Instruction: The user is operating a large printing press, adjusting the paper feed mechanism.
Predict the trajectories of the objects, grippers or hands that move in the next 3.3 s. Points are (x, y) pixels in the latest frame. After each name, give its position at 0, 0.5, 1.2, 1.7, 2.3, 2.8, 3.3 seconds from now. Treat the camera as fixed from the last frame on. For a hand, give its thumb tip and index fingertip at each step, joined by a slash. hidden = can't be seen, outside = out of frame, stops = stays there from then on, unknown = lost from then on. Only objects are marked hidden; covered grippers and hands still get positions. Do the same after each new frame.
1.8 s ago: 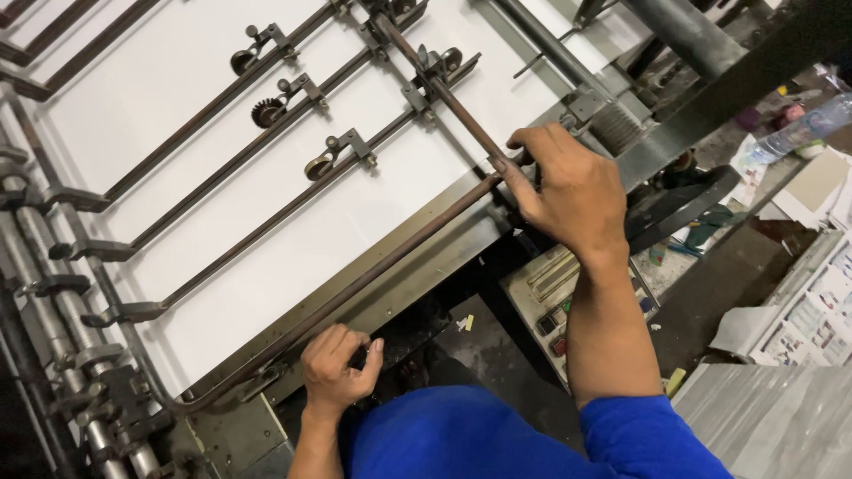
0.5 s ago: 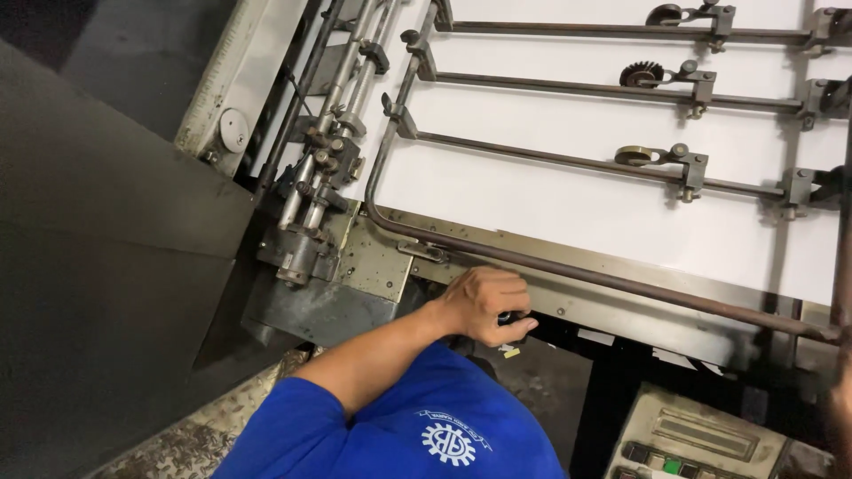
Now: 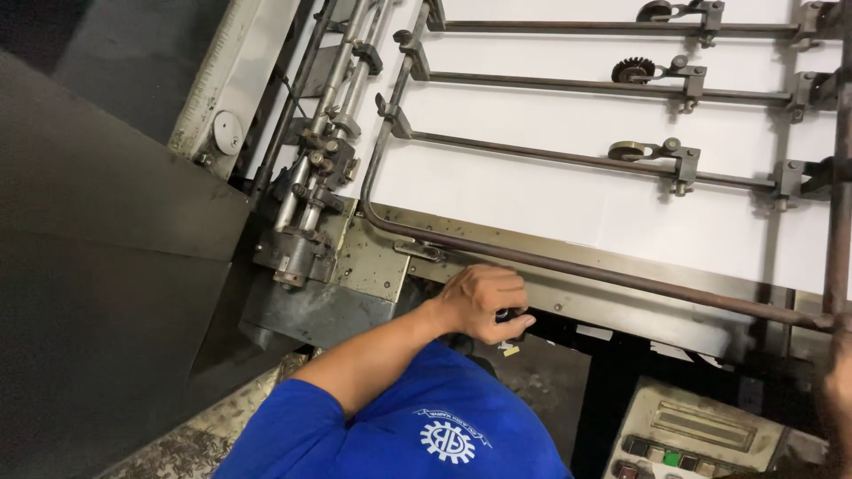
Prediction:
left hand: (529, 320)/(511, 309) (529, 313)/(512, 302) (537, 310)/(520, 302) (543, 302)/(530, 294) (539, 300)/(527, 295) stops

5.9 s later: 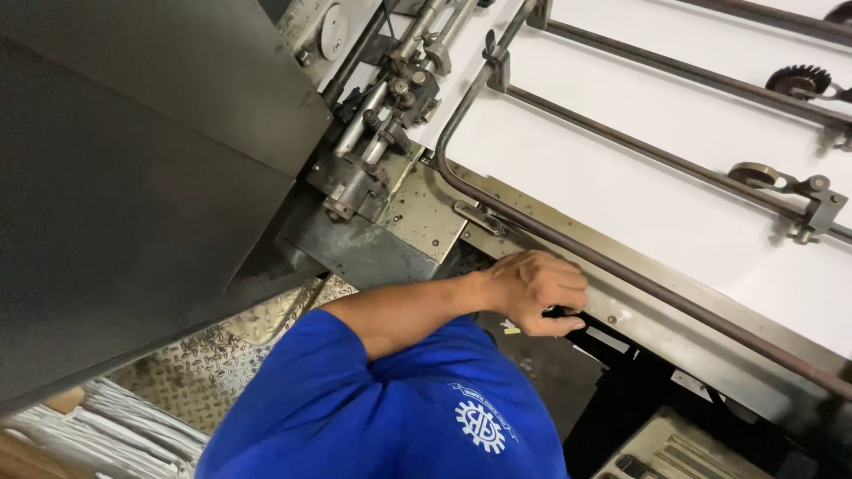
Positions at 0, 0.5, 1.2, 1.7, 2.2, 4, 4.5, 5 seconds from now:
left hand: (576, 323)/(559, 305) (572, 316)/(559, 299) (579, 306)/(565, 291) (590, 300)/(577, 289) (591, 291)/(582, 282) (583, 303)/(569, 286) stops

